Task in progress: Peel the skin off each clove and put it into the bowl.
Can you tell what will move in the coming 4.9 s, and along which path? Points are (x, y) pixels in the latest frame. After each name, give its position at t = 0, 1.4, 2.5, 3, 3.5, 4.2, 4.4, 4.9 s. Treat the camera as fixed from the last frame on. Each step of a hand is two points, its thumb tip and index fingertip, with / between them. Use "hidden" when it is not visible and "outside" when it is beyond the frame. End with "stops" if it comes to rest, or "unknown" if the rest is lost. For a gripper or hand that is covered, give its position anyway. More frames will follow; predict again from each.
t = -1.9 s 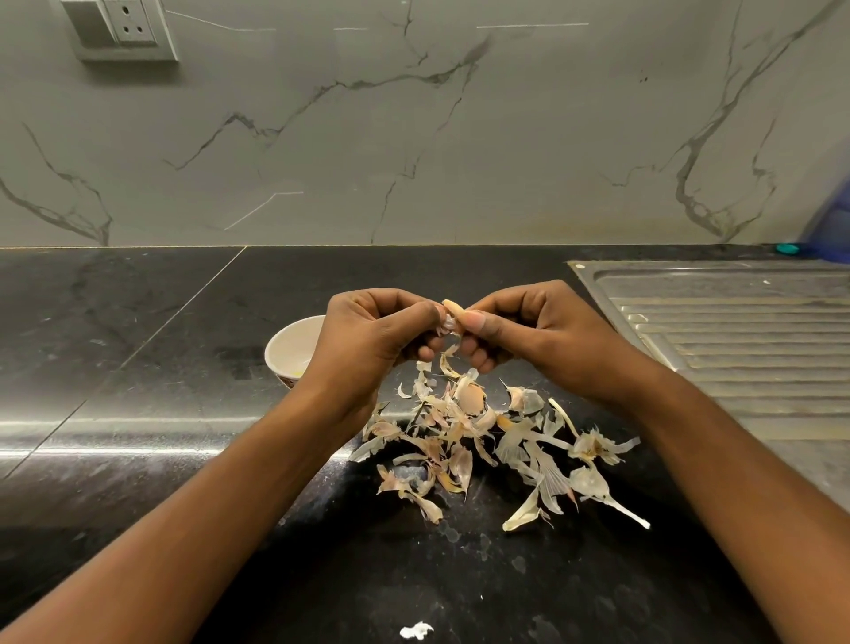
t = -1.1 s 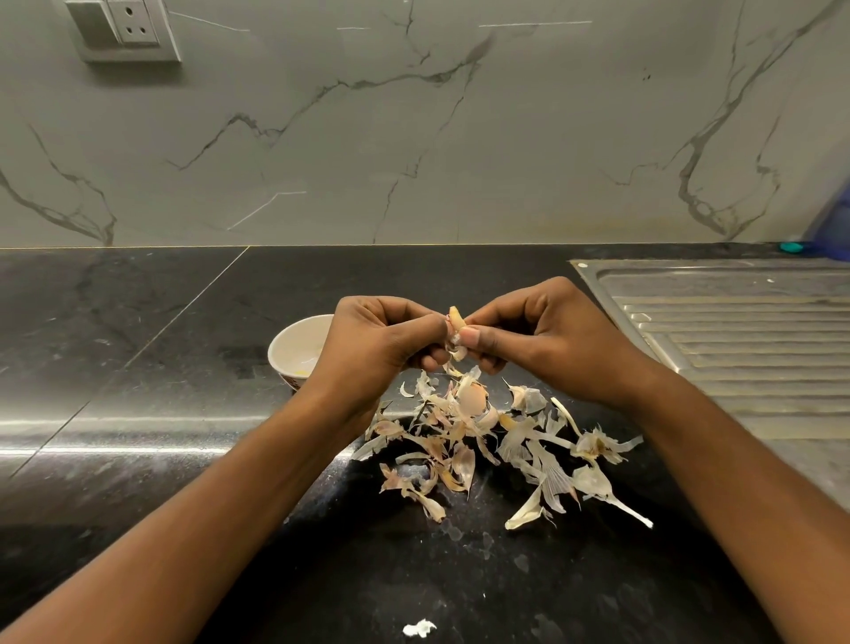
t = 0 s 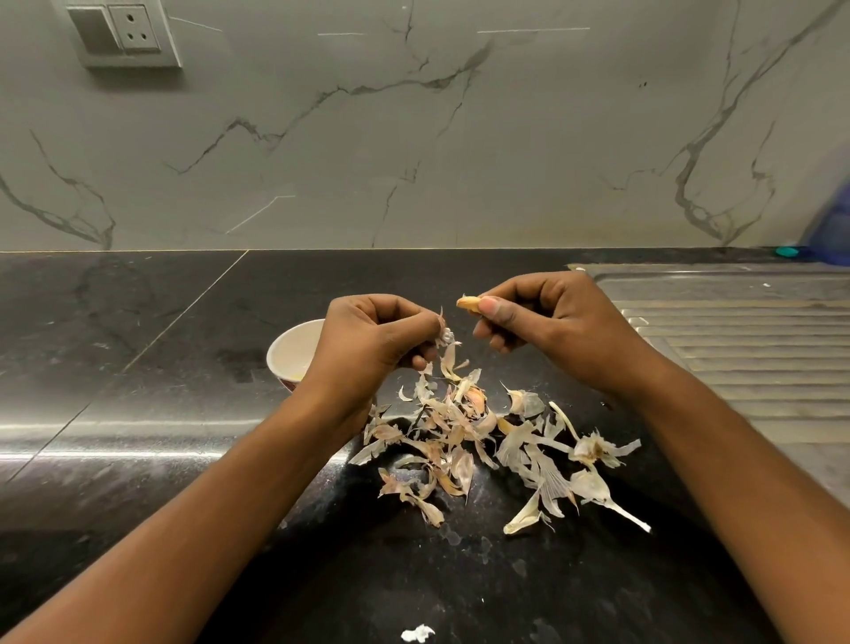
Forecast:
pale yellow garlic clove: (469, 304) (455, 322) (468, 327) (485, 307) (469, 334) (499, 347) (505, 347) (486, 317)
left hand: (432, 329)/(436, 334) (441, 334)/(451, 339) (443, 333)/(450, 332) (424, 321)/(430, 323) (451, 341)/(455, 338) (455, 357)/(460, 356) (458, 349)/(457, 353) (464, 361)/(468, 365)
right hand: (492, 309)/(480, 311) (477, 330)/(462, 334) (482, 324)/(464, 342) (499, 310)/(473, 315) (492, 324)/(476, 330) (506, 335)/(476, 329) (510, 332)/(468, 337) (498, 315)/(482, 303)

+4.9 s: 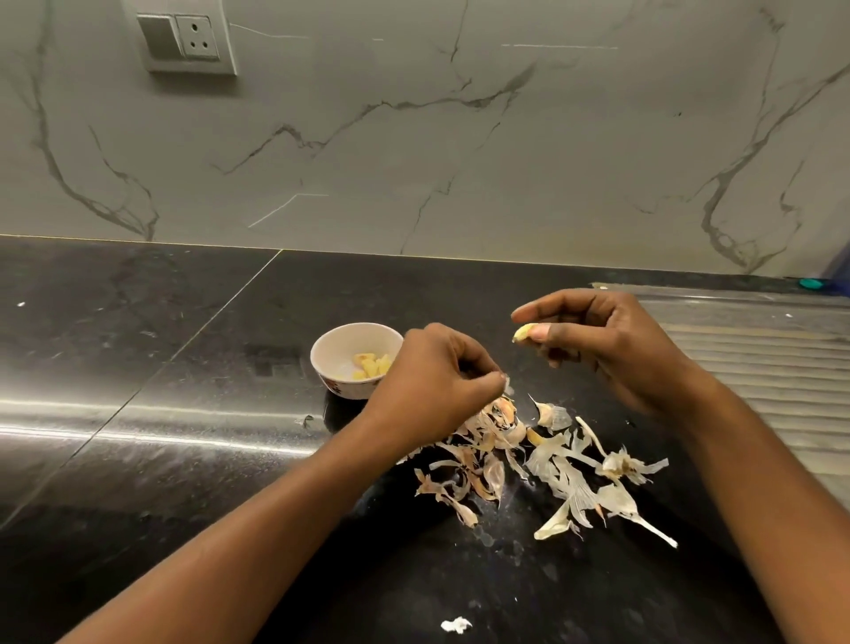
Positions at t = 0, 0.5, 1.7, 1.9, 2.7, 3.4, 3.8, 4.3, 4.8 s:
pale yellow garlic clove: (523, 332) (371, 331) hidden hidden hidden hidden hidden hidden hidden
slender garlic clove: hidden hidden hidden (513, 407) (518, 385) (508, 353) (509, 347) (513, 356) (504, 356)
left hand: (499, 373)/(502, 377) (497, 399)/(502, 403) (473, 395)/(488, 391) (470, 385)/(494, 388) (518, 387)/(512, 384) (500, 358)/(506, 361) (505, 356)/(493, 355) (496, 360)/(501, 367) (493, 356)/(495, 362)
right hand: (536, 332)/(520, 319) (382, 320)/(375, 318) (505, 420)/(503, 407) (515, 413)/(514, 404) (529, 379)/(521, 375) (526, 379)/(523, 356) (523, 358)/(511, 343) (518, 365)/(505, 352) (514, 363)/(500, 349)

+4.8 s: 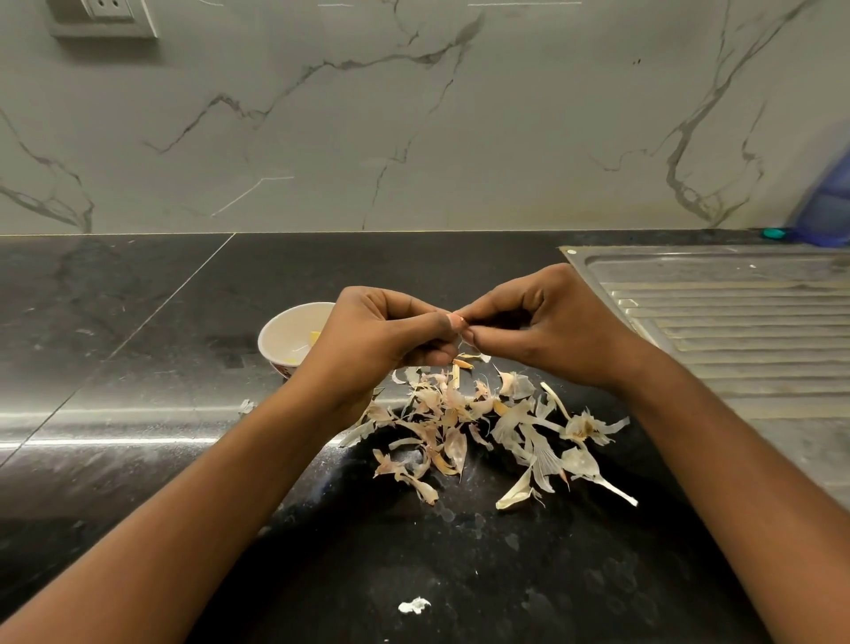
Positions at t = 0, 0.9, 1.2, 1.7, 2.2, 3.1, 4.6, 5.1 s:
slender garlic clove: (461, 325) (471, 298) (475, 296) (468, 307) (460, 310) (464, 309) (464, 314) (456, 310)
left hand: (448, 326)/(452, 333) (432, 321)/(439, 332) (426, 321)/(431, 331) (449, 318)/(453, 318) (443, 322)/(443, 318) (445, 325)/(450, 318) (443, 324)/(446, 316) (435, 317)/(438, 311)
right hand: (472, 332)/(457, 318) (481, 310)/(473, 290) (487, 307)/(477, 284) (484, 320)/(471, 298) (477, 314)/(472, 311) (484, 309)/(471, 321) (468, 332)/(456, 311) (478, 320)/(475, 316)

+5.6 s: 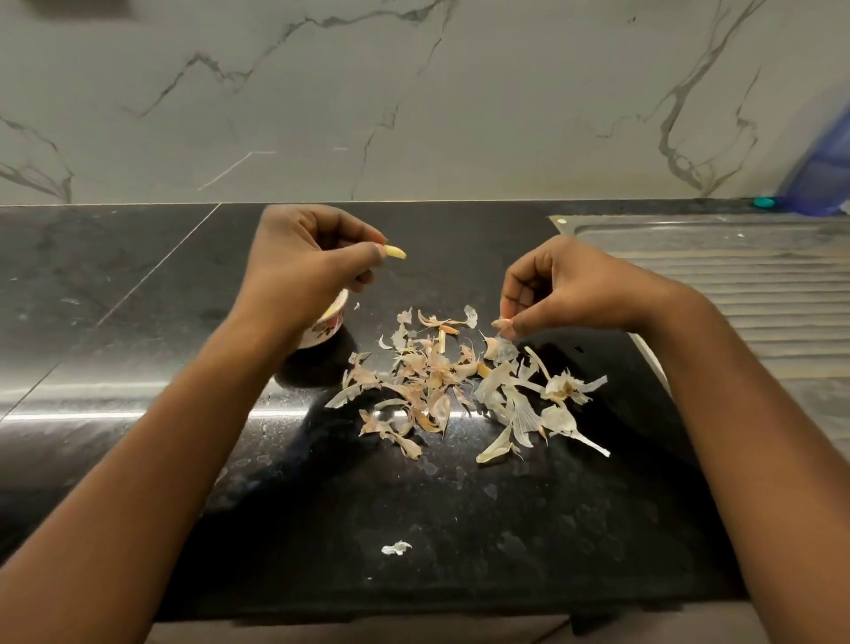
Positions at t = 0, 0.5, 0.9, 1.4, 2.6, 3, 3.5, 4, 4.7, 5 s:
slender garlic clove: (393, 252) (314, 281) (312, 309) hidden hidden hidden hidden hidden hidden hidden
small curved garlic clove: (483, 369) (483, 369) (498, 360) (474, 303) (451, 322) (453, 325) (453, 324) (451, 324) (451, 324) (452, 315)
white garlic husk with stalk: (560, 421) (560, 421) (578, 417) (578, 416) (578, 416) (578, 416) (578, 416) (568, 413) stops
left hand: (378, 255)/(379, 248) (303, 276)/(306, 279) (307, 306)/(314, 302) (365, 265)/(358, 268) (440, 320)/(439, 324) (436, 317)/(432, 310) (437, 317)/(433, 311) (436, 317)/(432, 310) (438, 329)/(444, 319) (439, 319)/(435, 310)
right hand: (503, 336)/(508, 325) (472, 356)/(482, 345) (501, 367)/(503, 359) (484, 313)/(477, 305) (503, 327)/(502, 319) (519, 347)/(515, 331) (498, 353)/(501, 338) (511, 349)/(509, 335) (467, 324)/(459, 320) (465, 319)/(458, 299)

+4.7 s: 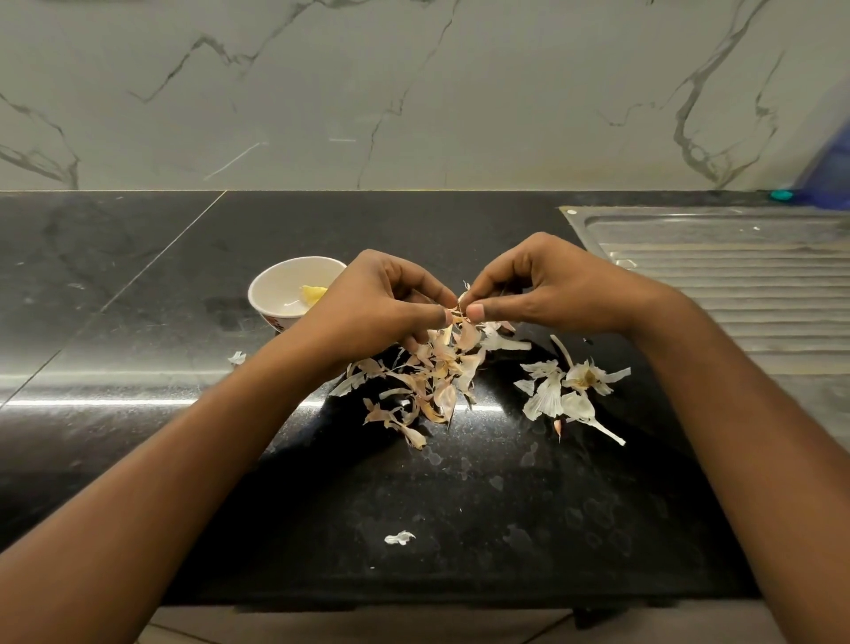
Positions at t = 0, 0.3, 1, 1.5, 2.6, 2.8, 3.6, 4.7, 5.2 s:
small curved garlic clove: (458, 313) (459, 304) (458, 281) (452, 295) (452, 288) (449, 292) (457, 271) (460, 260) (471, 240)
left hand: (445, 318)/(451, 308) (446, 308)/(442, 299) (442, 293)/(443, 288) (443, 296)/(444, 299) (444, 293)/(446, 294) (444, 293)/(443, 297) (440, 278)/(443, 276) (425, 275)/(432, 281) (430, 274)/(431, 277)
right hand: (475, 313)/(466, 309) (473, 308)/(466, 288) (468, 295)/(459, 277) (457, 302)/(453, 295) (459, 299)/(455, 290) (457, 302)/(451, 295) (465, 284)/(462, 269) (470, 276)/(462, 252) (478, 252)/(473, 234)

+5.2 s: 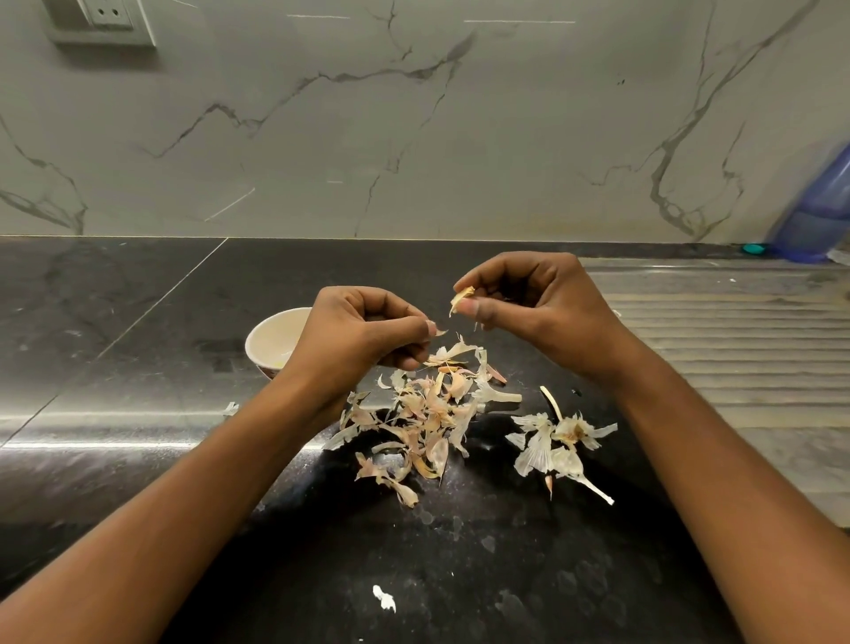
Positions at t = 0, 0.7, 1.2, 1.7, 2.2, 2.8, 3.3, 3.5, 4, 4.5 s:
small curved garlic clove: (462, 297) (447, 318) (444, 318) (447, 309) (448, 316) (445, 314) (444, 327) (444, 322) (445, 324) (455, 318)
left hand: (422, 330)/(423, 332) (425, 329)/(431, 329) (423, 326)/(433, 326) (436, 328)/(442, 324) (432, 330)/(441, 323) (433, 333)/(441, 326) (428, 339)/(440, 340) (429, 334)/(441, 335) (428, 335)/(439, 341) (429, 331)/(434, 331)
right hand: (469, 309)/(463, 292) (464, 335)/(453, 308) (466, 322)/(454, 309) (466, 317)/(459, 305) (462, 330)/(460, 318) (466, 323)/(462, 310) (464, 333)/(454, 319) (465, 331)/(453, 318) (461, 338)/(450, 320) (472, 320)/(463, 310)

